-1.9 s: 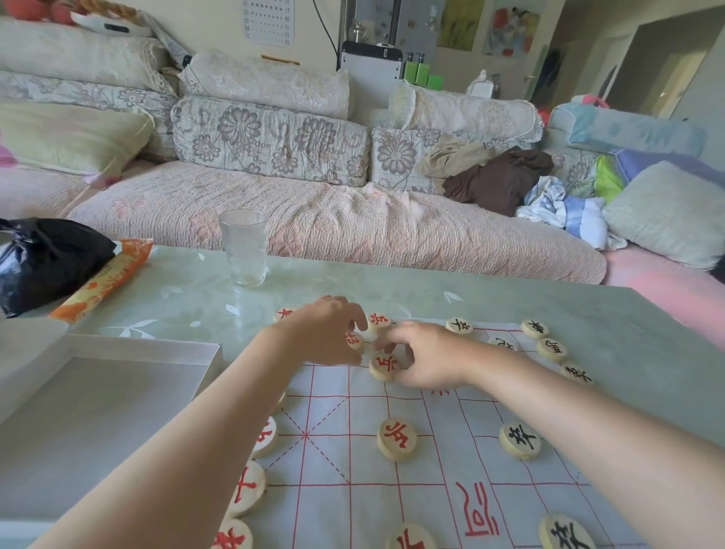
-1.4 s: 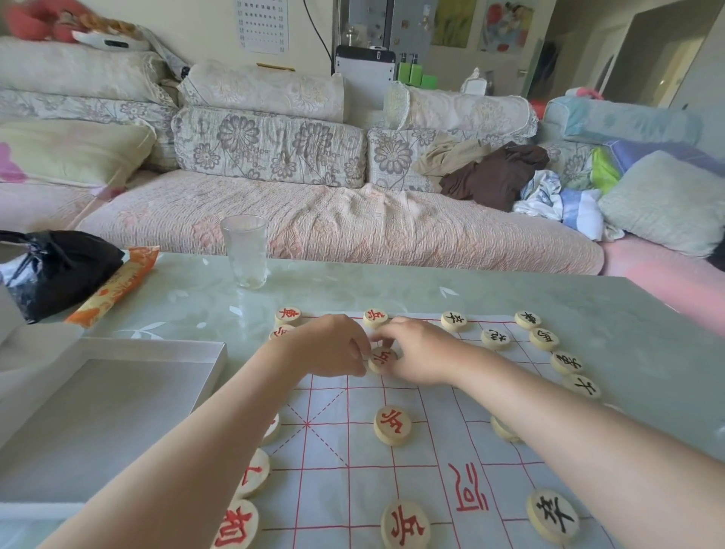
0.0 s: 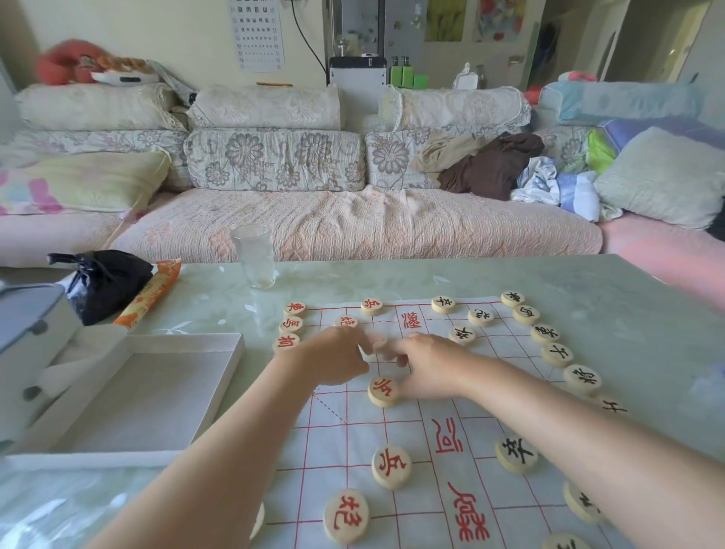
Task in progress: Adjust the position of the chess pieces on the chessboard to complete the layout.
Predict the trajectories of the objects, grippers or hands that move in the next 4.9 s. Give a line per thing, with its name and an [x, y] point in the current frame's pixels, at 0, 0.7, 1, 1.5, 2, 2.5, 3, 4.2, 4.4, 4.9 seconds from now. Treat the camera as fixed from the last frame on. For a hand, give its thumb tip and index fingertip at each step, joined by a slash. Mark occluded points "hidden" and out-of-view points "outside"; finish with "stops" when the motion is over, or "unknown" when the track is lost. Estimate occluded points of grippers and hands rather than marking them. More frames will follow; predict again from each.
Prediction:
left hand: [366, 363]/[371, 353] [361, 399]/[368, 374] [370, 404]/[371, 375] [376, 401]/[370, 369] [489, 412]/[493, 387] [511, 470]/[505, 431] [525, 474]/[506, 429] [475, 391]/[471, 358] [482, 392]/[486, 367] outside/[576, 518]
right hand: [389, 380]/[383, 357] [373, 394]/[379, 363] [372, 396]/[376, 371] [381, 397]/[382, 365] [520, 405]/[504, 394] [526, 483]/[515, 437] [526, 483]/[503, 435] [490, 389]/[483, 362] [516, 389]/[499, 376] [642, 511]/[563, 474]

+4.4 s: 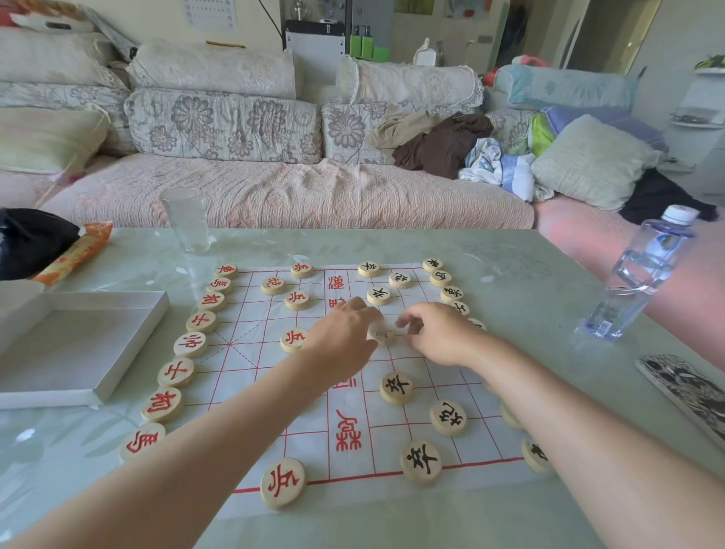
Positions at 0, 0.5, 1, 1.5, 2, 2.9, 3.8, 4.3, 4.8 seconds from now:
left hand: [376, 337]/[384, 317] [432, 476]/[425, 426] [431, 490]/[431, 435] [426, 490]/[423, 437] [495, 464]/[489, 427] [523, 407]/[514, 390] [488, 383]/[495, 373] [476, 345]/[487, 349] [479, 357]/[481, 346]
right hand: [408, 335]/[396, 326] [479, 420]/[426, 397] [444, 435]/[432, 397] [442, 432]/[432, 397] [549, 416]/[532, 411] [558, 416]/[545, 400] [523, 376]/[511, 369] [508, 356]/[492, 339] [499, 364]/[495, 344]

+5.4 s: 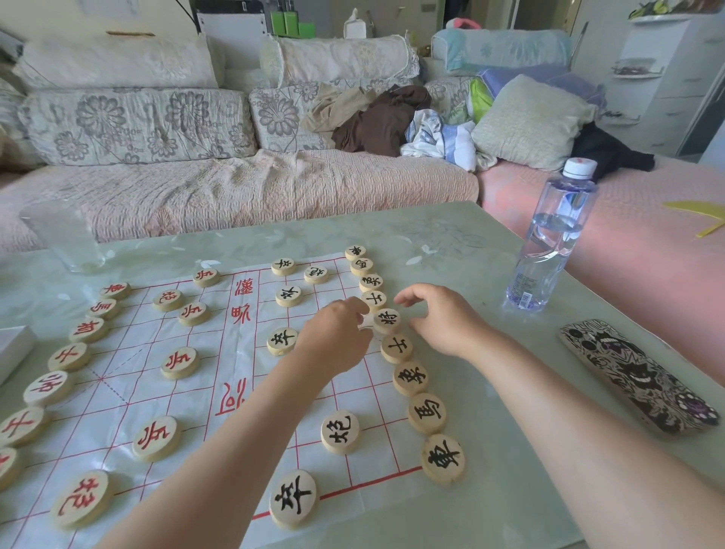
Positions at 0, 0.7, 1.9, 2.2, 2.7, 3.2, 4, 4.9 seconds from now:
left hand: [366, 326]/[366, 307] [351, 302]/[359, 279] [352, 281]/[363, 272] [352, 280]/[360, 274] [351, 259]/[355, 254] [347, 263]/[356, 256] [341, 252]/[351, 242] [348, 256]/[352, 243]
right hand: [412, 321]/[395, 304] [399, 295]/[387, 284] [380, 282]/[365, 269] [389, 277]/[367, 270] [384, 260]/[362, 255] [375, 264]/[364, 254] [381, 251]/[362, 236] [365, 252]/[360, 239]

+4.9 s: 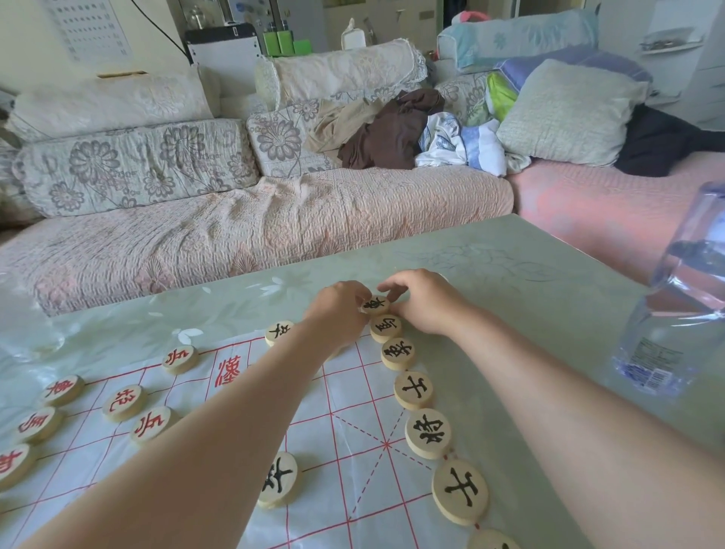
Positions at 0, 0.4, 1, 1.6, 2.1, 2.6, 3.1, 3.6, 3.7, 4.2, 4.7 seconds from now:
left hand: [366, 311]/[370, 292] [319, 305]/[337, 285] [285, 391]/[289, 356] [284, 402]/[284, 364] [289, 401]/[285, 355] [280, 391]/[278, 353] [262, 342]/[273, 324] [255, 331]/[270, 314] [256, 332]/[273, 311] [268, 338]/[275, 306] [274, 342]/[273, 313]
right hand: [389, 305]/[380, 285] [375, 290]/[354, 273] [311, 349]/[298, 325] [306, 354]/[300, 329] [303, 353]/[300, 331] [301, 349]/[296, 321] [309, 327]/[279, 319] [303, 321]/[279, 314] [310, 321]/[280, 315] [304, 313]/[279, 299] [267, 330]/[272, 306]

